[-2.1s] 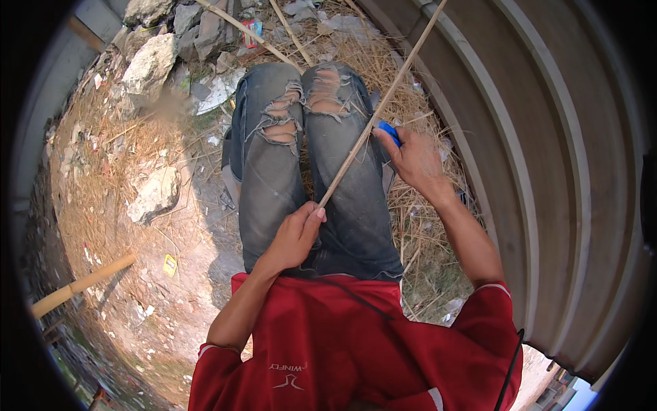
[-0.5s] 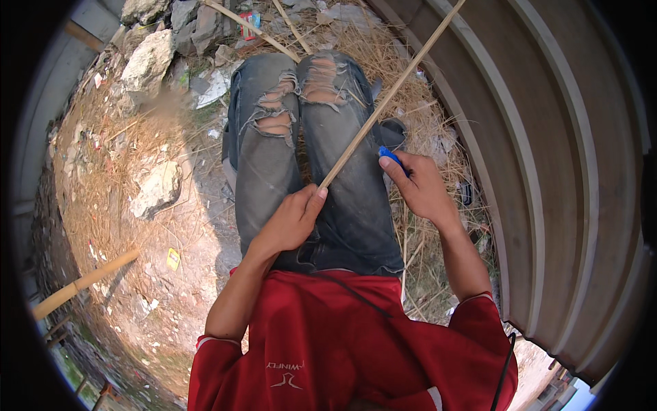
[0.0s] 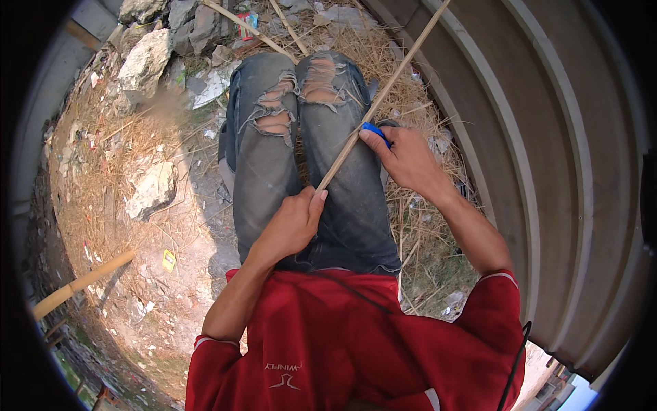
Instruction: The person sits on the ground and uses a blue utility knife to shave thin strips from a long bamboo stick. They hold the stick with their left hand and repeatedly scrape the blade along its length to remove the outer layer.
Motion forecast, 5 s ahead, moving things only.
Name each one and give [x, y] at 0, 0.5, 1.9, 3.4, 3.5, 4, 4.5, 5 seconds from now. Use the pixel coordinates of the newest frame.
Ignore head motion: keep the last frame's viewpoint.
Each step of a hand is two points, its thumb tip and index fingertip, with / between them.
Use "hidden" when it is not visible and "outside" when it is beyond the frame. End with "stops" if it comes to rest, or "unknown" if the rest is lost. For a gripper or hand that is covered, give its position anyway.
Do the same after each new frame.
long flat bamboo stick: [377, 103] [378, 103] [366, 106] [391, 95] [401, 95] [399, 104] [408, 91] [373, 81]
blue utility knife: [377, 135] [361, 160] [395, 89] [472, 48] [509, 51] [438, 83] [381, 148] [395, 93]
left hand: [323, 190]/[313, 205] [320, 198]/[310, 210] [292, 238]/[288, 208] [290, 232]/[294, 202] [290, 231]/[295, 202] [301, 218]/[300, 214] [329, 188]/[326, 183] [305, 216]/[293, 197]
right hand: [362, 139]/[382, 153] [359, 148]/[382, 153] [383, 87]/[398, 106] [462, 47]/[469, 67] [499, 43]/[500, 63] [430, 77]/[437, 98] [359, 154]/[368, 157] [367, 96]/[367, 95]

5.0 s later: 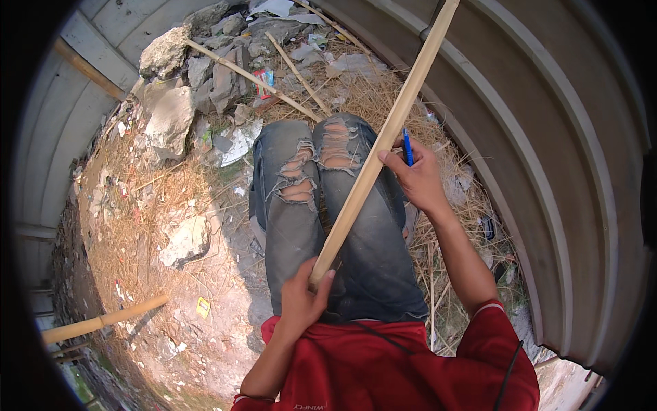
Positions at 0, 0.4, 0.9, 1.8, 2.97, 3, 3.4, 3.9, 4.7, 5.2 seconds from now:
long flat bamboo stick: [386, 140] [373, 122] [379, 130] [412, 150] [386, 148] [385, 151] [381, 149] [394, 156] [388, 170] [357, 143]
blue utility knife: [408, 150] [388, 204] [367, 234] [425, 168] [387, 230] [378, 242] [368, 222] [451, 115] [426, 135] [423, 55]
left hand: [333, 274]/[321, 256] [356, 242]/[349, 232] [354, 243]/[346, 227] [356, 261]/[353, 264] [350, 262]/[341, 262] [349, 260]/[341, 261] [343, 253]/[335, 259] [331, 284]/[322, 291] [366, 229]/[361, 205] [362, 168]/[355, 141]
right hand: [381, 157]/[382, 154] [376, 210]/[388, 206] [362, 241]/[376, 233] [415, 172]/[425, 189] [373, 239]/[395, 237] [368, 246]/[391, 244] [361, 224]/[386, 222] [446, 109]/[444, 131] [407, 130]/[407, 143] [400, 42]/[389, 56]

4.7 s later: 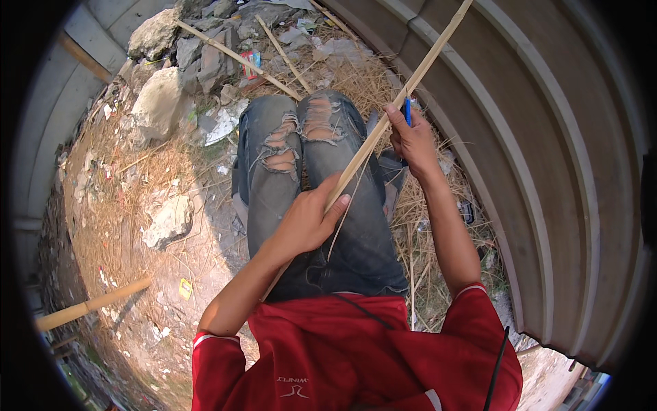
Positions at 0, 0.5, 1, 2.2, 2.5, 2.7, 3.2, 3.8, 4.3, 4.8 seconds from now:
long flat bamboo stick: [370, 143] [341, 114] [331, 116] [382, 114] [384, 113] [382, 122] [395, 151] [398, 142] [389, 110] [376, 120]
blue utility knife: [408, 112] [407, 37] [383, 66] [352, 191] [375, 155] [409, 119] [473, 85] [449, 96] [366, 193] [356, 191]
left hand: [346, 198]/[342, 176] [345, 136]/[339, 113] [320, 173]/[313, 181] [329, 204]/[321, 209] [322, 217]/[313, 223] [315, 228]/[305, 232] [308, 256]/[298, 256] [330, 236]/[319, 233] [336, 186]/[336, 187] [325, 199]/[319, 200]
right hand: [389, 106]/[388, 119] [387, 23]/[375, 36] [347, 64]/[349, 70] [354, 180]/[372, 180] [369, 153]/[384, 158] [394, 126]/[405, 136] [467, 79]/[464, 98] [435, 86]/[424, 93] [358, 196]/[372, 199] [344, 196]/[362, 196]

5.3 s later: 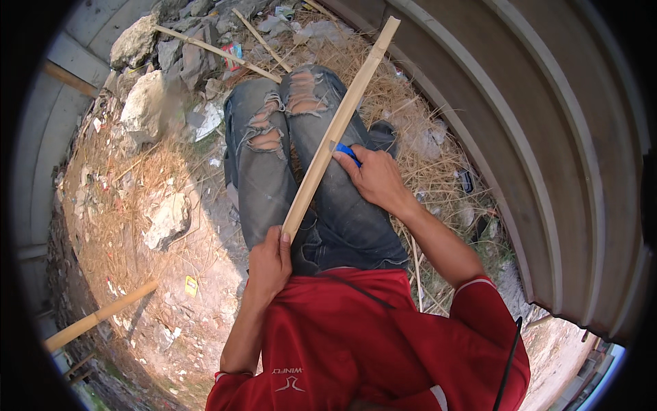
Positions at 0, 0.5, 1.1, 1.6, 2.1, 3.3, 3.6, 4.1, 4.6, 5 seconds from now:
long flat bamboo stick: [338, 126] [329, 144] [352, 100] [374, 114] [355, 91] [337, 101] [342, 102] [337, 109] [336, 121] [322, 123]
blue utility knife: [348, 154] [454, 60] [365, 124] [447, 48] [393, 78] [360, 93] [344, 165] [332, 209] [327, 201] [335, 149]
left hand: [285, 234]/[282, 237] [271, 264]/[273, 267] [301, 197]/[300, 201] [297, 212]/[296, 215] [307, 188]/[309, 193] [317, 198]/[306, 188] [320, 201]/[310, 192] [323, 218]/[312, 216] [308, 238]/[296, 243] [310, 240]/[298, 248]
right hand: [339, 156]/[355, 163] [446, 55]/[447, 82] [358, 123]/[375, 131] [441, 39]/[442, 58] [377, 78]/[377, 93] [341, 102]/[351, 109] [337, 170]/[353, 169] [327, 216]/[344, 209] [321, 208]/[341, 203] [331, 154]/[354, 155]

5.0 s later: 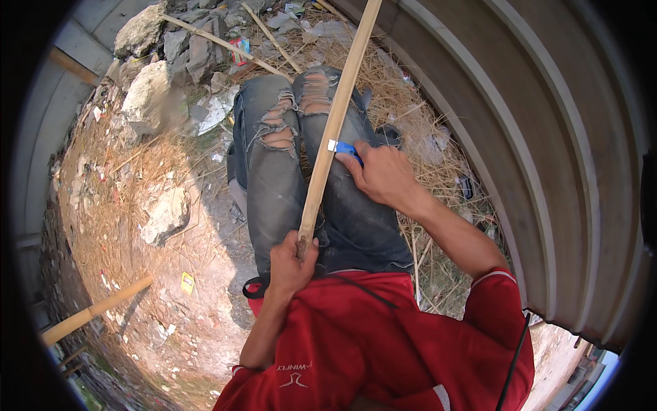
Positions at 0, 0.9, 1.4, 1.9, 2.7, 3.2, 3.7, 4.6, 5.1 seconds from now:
long flat bamboo stick: [335, 123] [357, 118] [354, 124] [353, 122] [353, 122] [355, 113] [353, 123] [350, 122] [348, 121]
blue utility knife: [347, 151] [394, 110] [380, 103] [385, 103] [370, 120] [398, 55] [399, 64] [385, 79] [382, 110]
left hand: [317, 241]/[305, 249] [317, 238]/[296, 249] [315, 236]/[297, 245] [316, 232]/[298, 241] stops
right hand: [344, 156]/[365, 158] [384, 104]/[387, 120] [379, 97]/[388, 121] [384, 98]/[391, 121] [371, 116]/[380, 136] [400, 47]/[407, 69] [392, 67]/[404, 89] [386, 74]/[398, 98] [378, 101]/[388, 123]

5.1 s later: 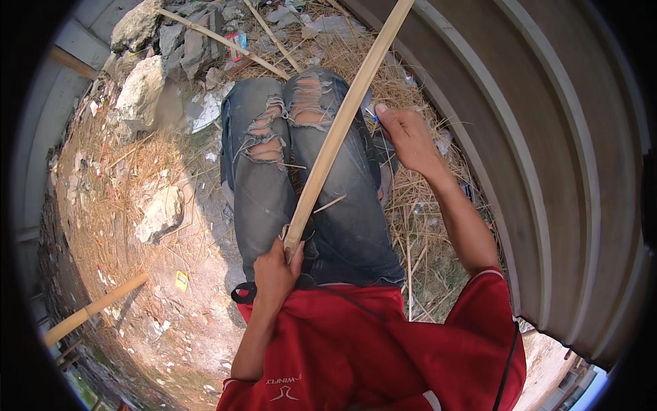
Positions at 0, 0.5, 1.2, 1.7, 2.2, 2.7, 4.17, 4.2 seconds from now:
long flat bamboo stick: [342, 124] [339, 125] [342, 118] [339, 124] [339, 123] [343, 112] [355, 114] [355, 113]
blue utility knife: [378, 116] [369, 87] [366, 103] [346, 150] [344, 162] [369, 145] [348, 184] [349, 182]
left hand: [302, 239]/[285, 247] [303, 241]/[286, 250] [306, 235]/[288, 243] [310, 232]/[293, 241] [317, 228]/[301, 237] [326, 222]/[306, 230] [337, 218]/[322, 220] [338, 220]/[323, 219]
right hand: [374, 106]/[384, 129] [372, 79]/[383, 103] [366, 100]/[374, 122] [346, 146]/[357, 163] [345, 159]/[357, 177] [356, 143]/[362, 161] [348, 177]/[360, 195] [349, 176]/[361, 195]

